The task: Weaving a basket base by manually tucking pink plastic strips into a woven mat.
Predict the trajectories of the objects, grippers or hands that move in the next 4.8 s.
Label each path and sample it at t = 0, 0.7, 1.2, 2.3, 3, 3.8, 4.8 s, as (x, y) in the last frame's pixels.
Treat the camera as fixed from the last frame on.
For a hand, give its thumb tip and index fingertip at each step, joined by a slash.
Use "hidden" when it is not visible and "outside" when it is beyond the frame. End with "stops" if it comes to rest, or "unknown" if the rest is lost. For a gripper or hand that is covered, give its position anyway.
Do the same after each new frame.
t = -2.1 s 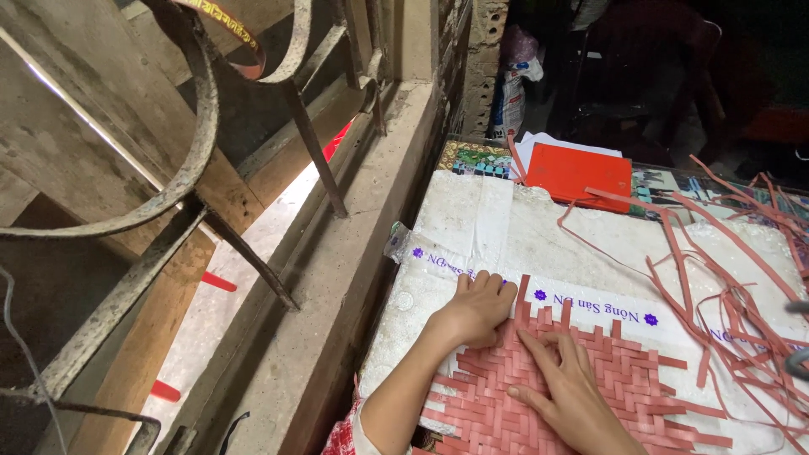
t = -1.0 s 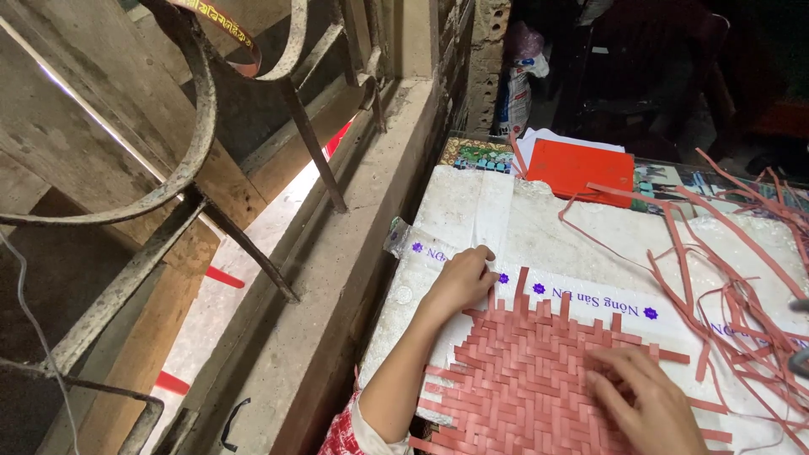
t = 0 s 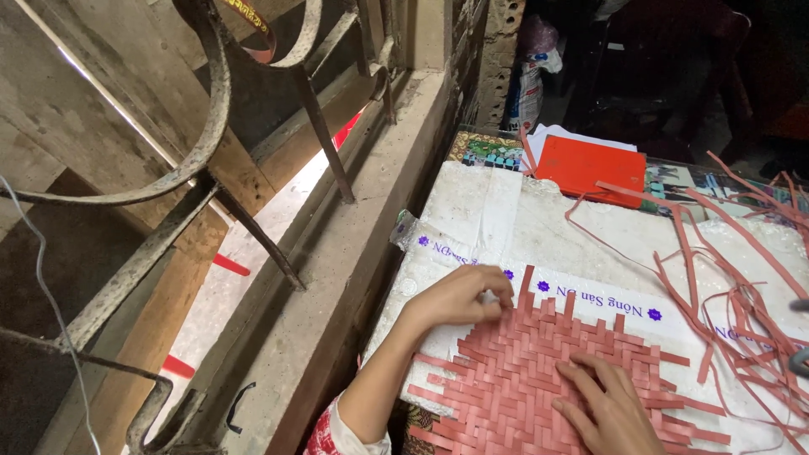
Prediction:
left hand: (500, 311)/(505, 312) (504, 315)/(512, 296) (525, 296)/(516, 308) (507, 315)/(508, 304) (494, 300)/(507, 303) (505, 316)/(508, 307) (502, 312)/(496, 300)
right hand: (555, 403)/(559, 365) (555, 403)/(559, 367) (555, 403)/(559, 369) (554, 402)/(559, 368) (553, 399)/(557, 368) (514, 367)/(509, 324) (517, 367)/(508, 326)

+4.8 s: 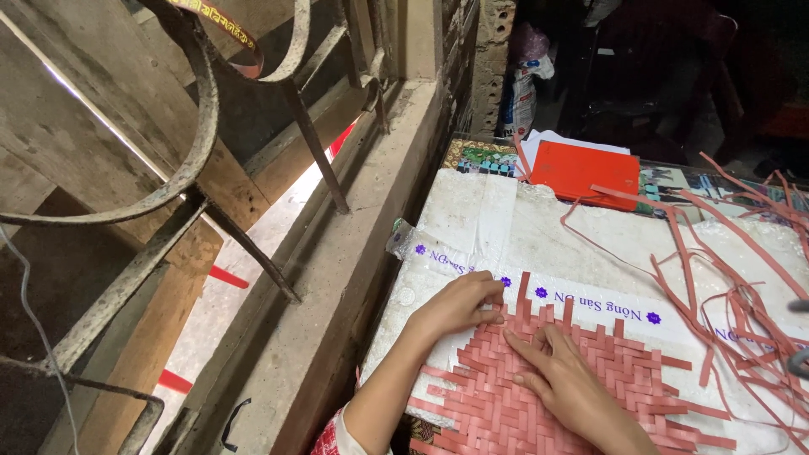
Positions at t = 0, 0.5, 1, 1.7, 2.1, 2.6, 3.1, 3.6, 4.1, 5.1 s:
left hand: (500, 319)/(494, 307) (504, 324)/(491, 312) (496, 316)/(497, 307) (497, 318)/(493, 311) (501, 320)/(492, 311) (503, 321)/(493, 314) (502, 323)/(499, 321) (501, 322)/(491, 334) (499, 316)/(491, 317) (499, 321)/(494, 315)
right hand: (517, 374)/(507, 333) (516, 375)/(506, 333) (517, 374)/(505, 333) (516, 374)/(505, 334) (518, 373)/(506, 331) (517, 373)/(506, 333) (514, 371)/(492, 332) (511, 372)/(490, 342) (513, 378)/(491, 344) (520, 383)/(503, 341)

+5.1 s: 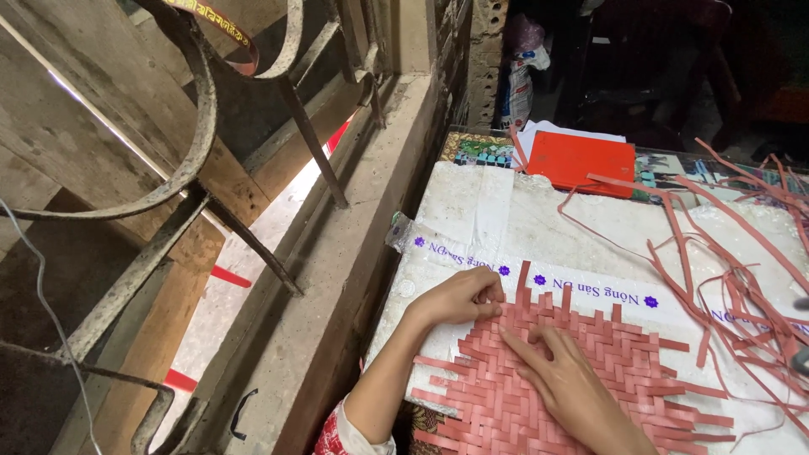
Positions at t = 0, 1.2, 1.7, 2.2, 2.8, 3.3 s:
left hand: (498, 310)/(493, 303) (536, 363)/(547, 285) (534, 357)/(549, 296) (533, 358)/(544, 295) (533, 359)/(544, 297) (528, 295)/(539, 251)
right hand: (520, 369)/(502, 329) (556, 325)/(553, 293) (552, 323)/(555, 314) (552, 331)/(551, 327) (573, 346)/(551, 328) (578, 340)/(556, 318)

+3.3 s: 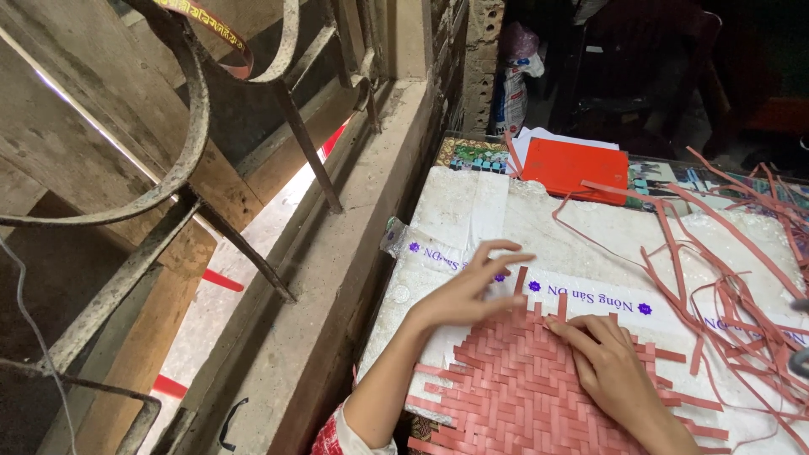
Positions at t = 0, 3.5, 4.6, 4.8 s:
pink woven plastic mat: (541, 385) (564, 350) (547, 359) (548, 359)
left hand: (525, 300)/(535, 257) (479, 296)/(488, 292) (436, 354)/(432, 340) (433, 363)/(426, 350)

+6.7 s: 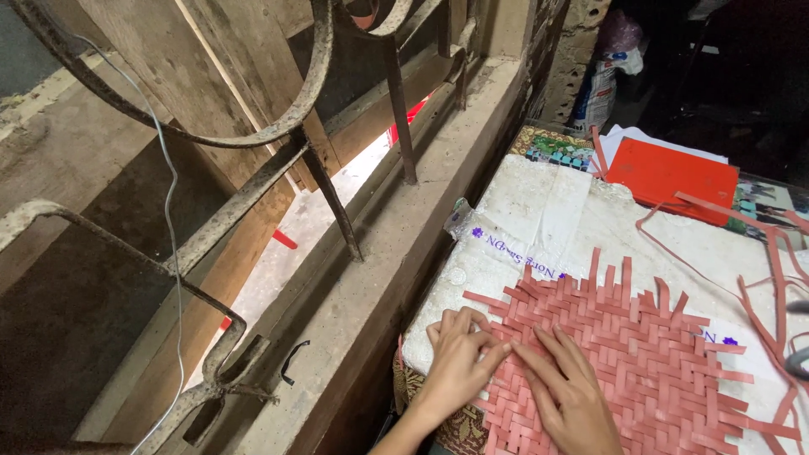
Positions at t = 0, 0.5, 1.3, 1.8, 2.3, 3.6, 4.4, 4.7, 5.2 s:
left hand: (509, 344)/(501, 357) (478, 358)/(468, 347) (479, 357)/(471, 341) (481, 349)/(476, 353) (477, 347)/(499, 338) (517, 358)/(516, 359) (517, 362)/(518, 357) (523, 359)/(522, 357) (514, 368)/(507, 372)
right hand: (530, 378)/(518, 342) (538, 380)/(505, 344) (535, 374)/(537, 330) (541, 370)/(534, 336) (538, 370)/(531, 342) stops

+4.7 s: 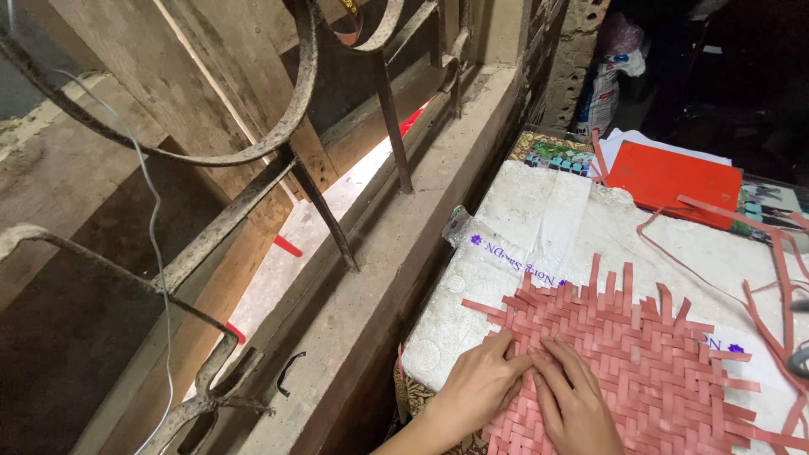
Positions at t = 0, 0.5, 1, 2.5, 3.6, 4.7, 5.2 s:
left hand: (523, 369)/(523, 367) (515, 378)/(508, 382) (516, 376)/(524, 369) (499, 394)/(512, 364) (527, 326)/(528, 304) (477, 308)/(477, 298) (483, 307)/(485, 302)
right hand: (537, 382)/(533, 353) (538, 382)/(532, 353) (538, 381)/(533, 353) (545, 388)/(521, 370) (545, 392)/(520, 380) stops

